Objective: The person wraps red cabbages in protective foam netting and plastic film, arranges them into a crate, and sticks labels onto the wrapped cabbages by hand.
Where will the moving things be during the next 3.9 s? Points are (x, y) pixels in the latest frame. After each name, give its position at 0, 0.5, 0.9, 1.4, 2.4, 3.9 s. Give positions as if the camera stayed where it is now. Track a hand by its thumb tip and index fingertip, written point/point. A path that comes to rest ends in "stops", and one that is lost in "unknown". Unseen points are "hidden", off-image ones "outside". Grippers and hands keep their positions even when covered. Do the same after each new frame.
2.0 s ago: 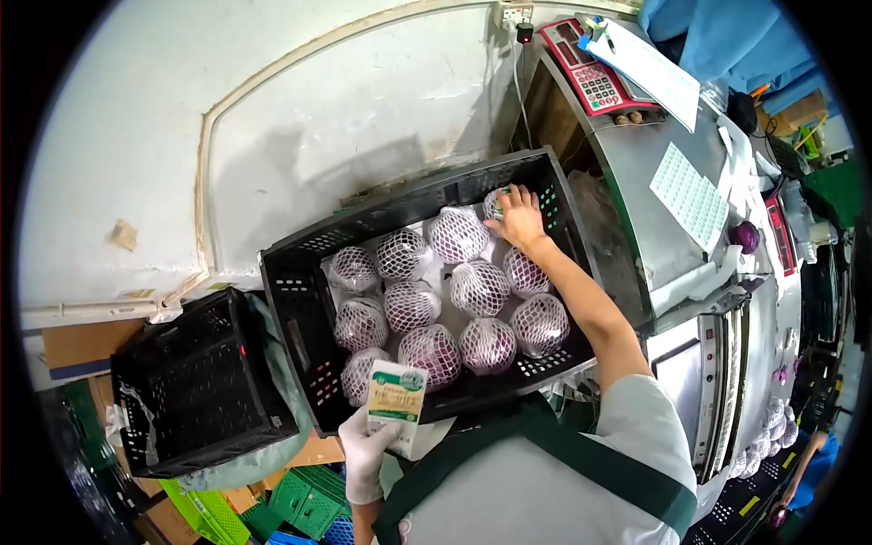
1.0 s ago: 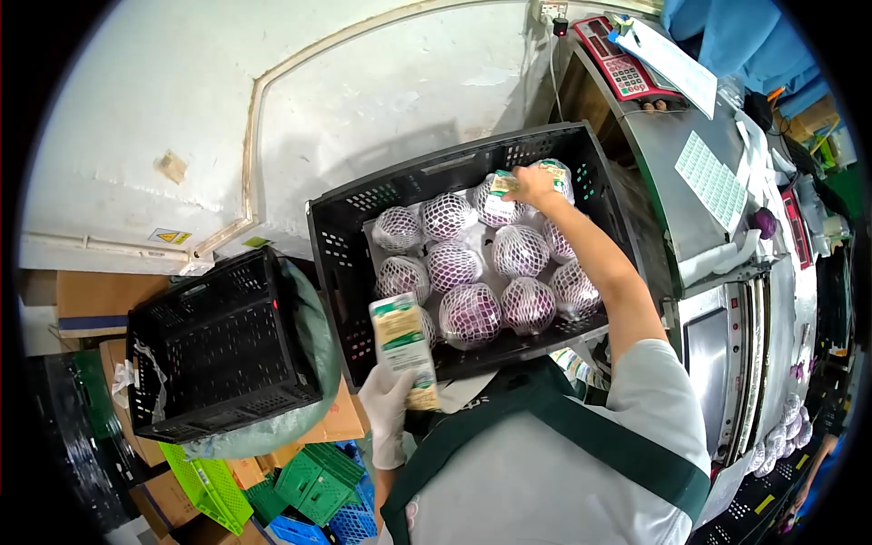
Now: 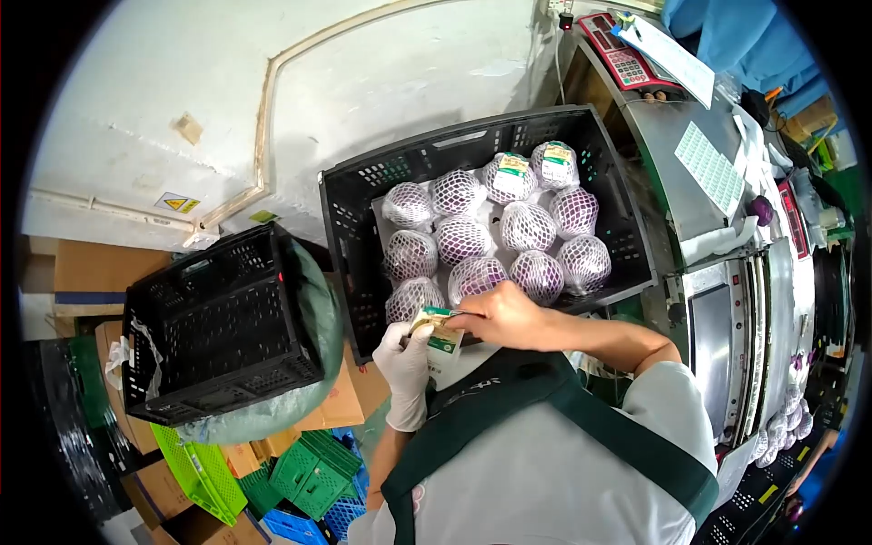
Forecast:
strip of green and white product labels: (440, 346) (415, 357) (405, 350) (453, 333) (307, 370) (438, 327)
green and white product label: (436, 326) (455, 183) (444, 189) (451, 190) stops
green and white product label: hidden hidden hidden (460, 333) (399, 199) (401, 205)
left hand: (427, 329)/(424, 325) (389, 363)/(373, 355) (393, 356)/(372, 341) (431, 353)/(381, 296) (284, 368)/(276, 359) (446, 376)/(436, 356)
right hand: (458, 323)/(461, 321) (455, 176)/(470, 159) (441, 209)/(440, 179) (443, 335)/(438, 324) (397, 187)/(413, 180) (409, 220)/(414, 216)

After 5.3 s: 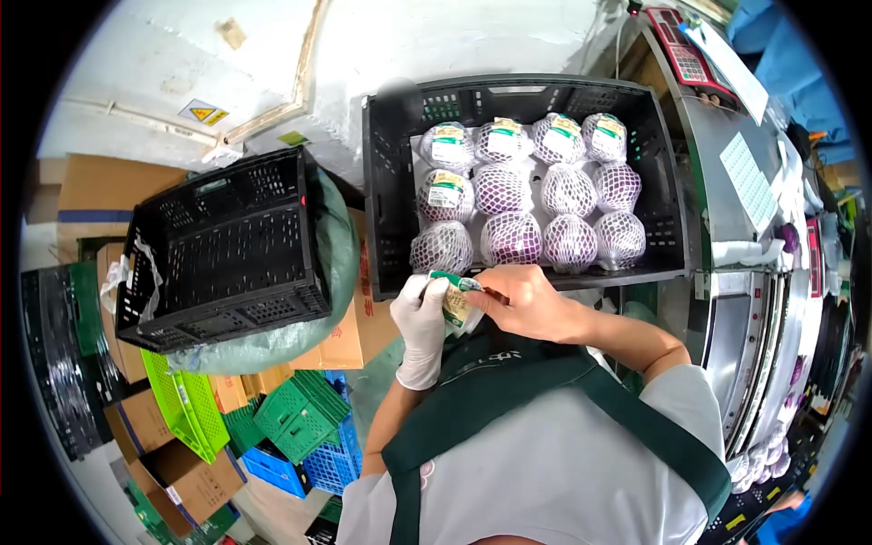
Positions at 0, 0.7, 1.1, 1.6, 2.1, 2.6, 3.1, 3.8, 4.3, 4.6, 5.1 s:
strip of green and white product labels: (459, 308) (456, 315) (417, 310) (445, 301) (475, 313) (473, 281) (505, 275) (528, 281) (531, 281) (522, 279) (533, 262)
green and white product label: (456, 297) (450, 309) (498, 191) (493, 187) (500, 187) stops
green and white product label: hidden hidden (416, 298) (446, 289) (471, 298) (569, 185) stops
green and white product label: hidden hidden hidden hidden hidden (476, 265) (512, 260) (534, 273) (542, 260) (524, 261) (619, 182)
left hand: (443, 280)/(442, 280) (470, 314)/(433, 278) (423, 325)/(417, 314) (448, 322)/(439, 308) (473, 298)/(465, 288) (478, 304)/(469, 289) (506, 309)/(490, 269) (511, 263)/(506, 260) (523, 262)/(526, 246) (525, 265)/(513, 252) (531, 277)/(525, 268)
right hand: (475, 296)/(483, 291) (467, 284)/(467, 283) (502, 174)/(524, 156) (480, 209)/(479, 178) (503, 284)/(502, 282) (571, 168)/(598, 158) (553, 226)/(534, 224) (551, 253)/(548, 243) (541, 269)/(543, 261) (553, 254)/(553, 248) (621, 171)/(639, 146)

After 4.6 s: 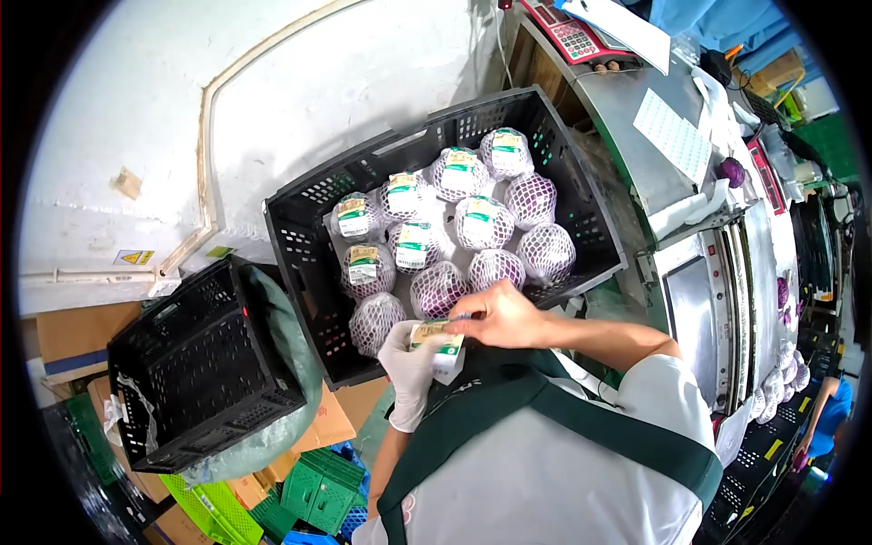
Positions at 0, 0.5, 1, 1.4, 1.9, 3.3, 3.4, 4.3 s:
strip of green and white product labels: (439, 349) (450, 324) (454, 337) (460, 379) (450, 340) (431, 352) (386, 360) (425, 376)
green and white product label: (435, 334) (528, 198) stops
green and white product label: hidden (450, 318) (454, 329) (460, 366) (553, 255) stops
green and white product label: hidden hidden hidden hidden (449, 326) (483, 256) (494, 280) (492, 281)
green and white product label: hidden hidden hidden hidden hidden (433, 332) (385, 340) (431, 371)
left hand: (440, 333)/(426, 324) (450, 341)/(445, 331) (449, 357)/(444, 338) (458, 355)/(453, 350) (451, 362)/(447, 346) (415, 376)/(400, 358) (380, 381)/(365, 365) (419, 378)/(411, 362)
right hand: (458, 319)/(459, 312) (528, 185)/(538, 153) (483, 273)/(482, 253) (487, 359)/(488, 355) (554, 233)/(571, 210) (492, 252)/(506, 248) (490, 264)/(508, 247) (437, 385)/(438, 374)

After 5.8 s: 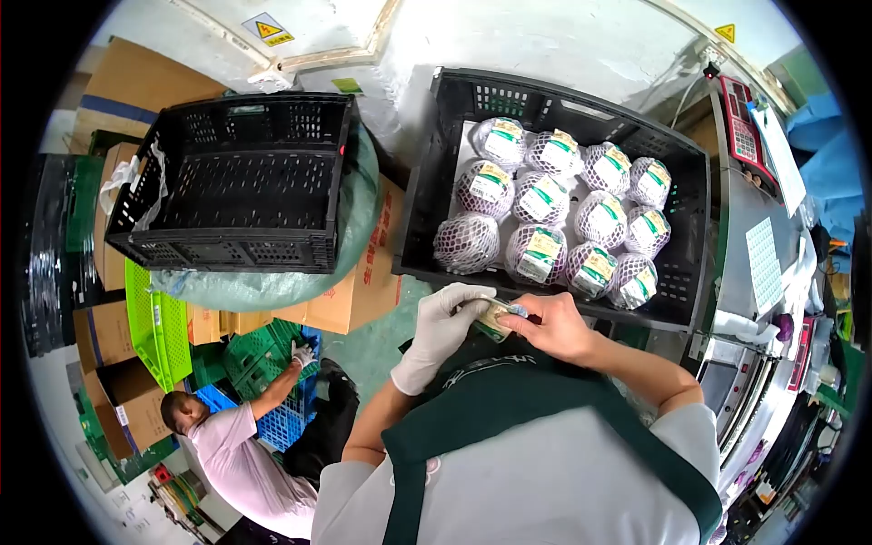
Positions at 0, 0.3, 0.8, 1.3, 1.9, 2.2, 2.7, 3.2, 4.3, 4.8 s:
strip of green and white product labels: (493, 322) (507, 289) (445, 331) (482, 337) (601, 428) (604, 504) (615, 496) stops
sheet of small green stickers: (763, 264) (763, 264) (763, 264) (763, 264) (763, 264) (763, 264) (763, 264) (763, 267) (749, 312) (632, 420)
green and white product label: (499, 315) (533, 214) (462, 245) (464, 235) stops
left hand: (486, 318)/(486, 298) (499, 355)/(496, 324) (450, 367)/(446, 359) (474, 366)/(479, 327) (580, 407)/(587, 398) (605, 428)/(605, 423) (648, 446)/(649, 442) (771, 289)/(775, 284) (741, 447)/(754, 449) (693, 455)/(724, 424)
right hand: (506, 320)/(515, 316) (541, 210)/(547, 224) (452, 242)/(459, 209) (502, 326)/(501, 314) (606, 439)/(607, 434) (612, 504)/(607, 499) (623, 500)/(610, 499) (620, 517)/(615, 516) (728, 451)/(741, 454) (682, 479)/(686, 474)

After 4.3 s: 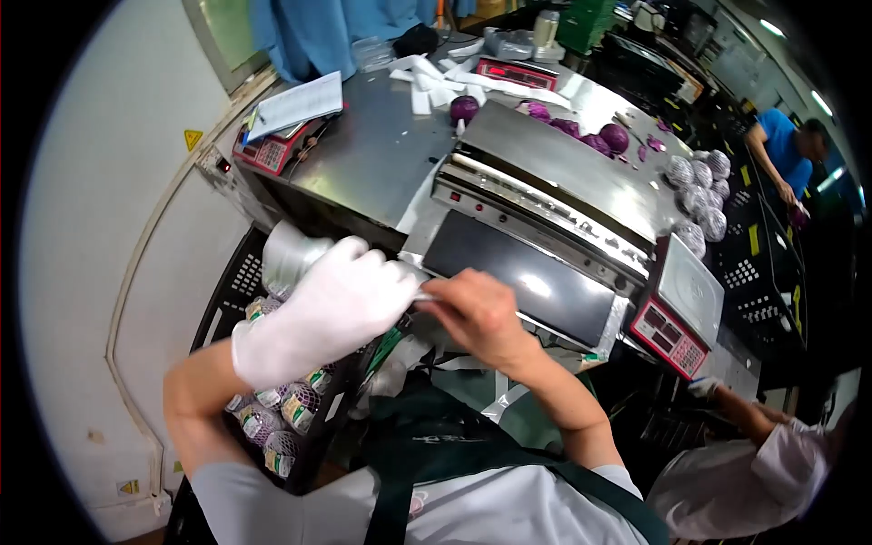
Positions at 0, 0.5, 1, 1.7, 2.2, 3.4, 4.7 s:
sheet of small green stickers: (302, 262) (423, 393) (355, 411) (305, 418) (290, 401) (264, 471) (267, 484)
left hand: (393, 307)/(401, 280) (363, 401)/(354, 343) (280, 412)/(278, 404) (227, 391)/(229, 383) (218, 379)/(220, 374) (204, 482)/(207, 477) (215, 501)/(216, 497)
right hand: (431, 305)/(433, 284) (474, 367)/(473, 357) (350, 415)/(360, 406) (227, 402)/(237, 380) (221, 362)/(229, 353) (258, 308)/(262, 303) (222, 378)/(220, 371)

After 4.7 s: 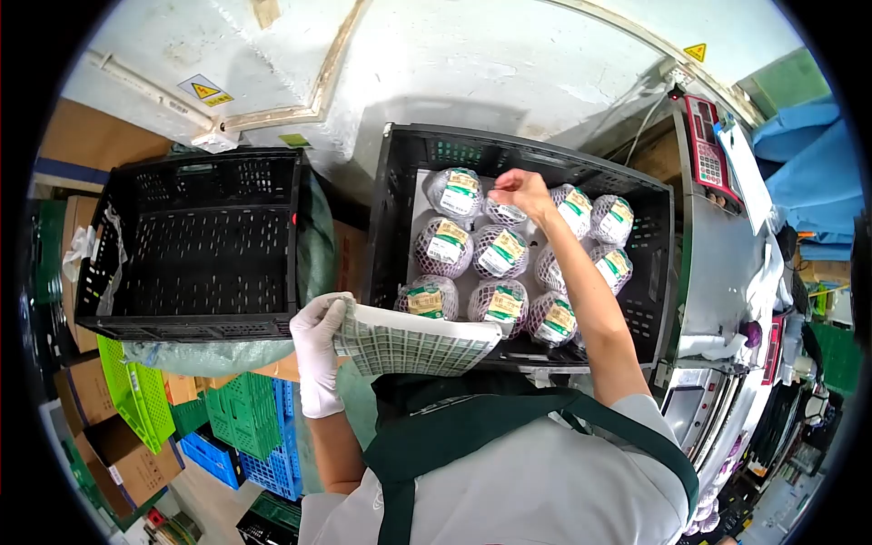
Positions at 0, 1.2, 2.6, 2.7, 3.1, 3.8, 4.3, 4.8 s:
sheet of small green stickers: (414, 342) (521, 368) (456, 336) (452, 334) (458, 333) (505, 351) (509, 352) (520, 360)
left hand: (343, 302)/(348, 296) (520, 312)/(512, 303) (375, 268)/(384, 283) (366, 268)/(380, 279) (374, 268)/(388, 281) (460, 309)/(456, 277) (455, 294)/(447, 286) (482, 290)/(474, 283)
right hand: (494, 195)/(499, 186) (546, 312)/(555, 304) (590, 274)/(597, 273) (584, 268)/(593, 267) (597, 279)/(603, 276) (560, 344)/(567, 321) (583, 333)/(583, 341) (577, 342)/(588, 321)

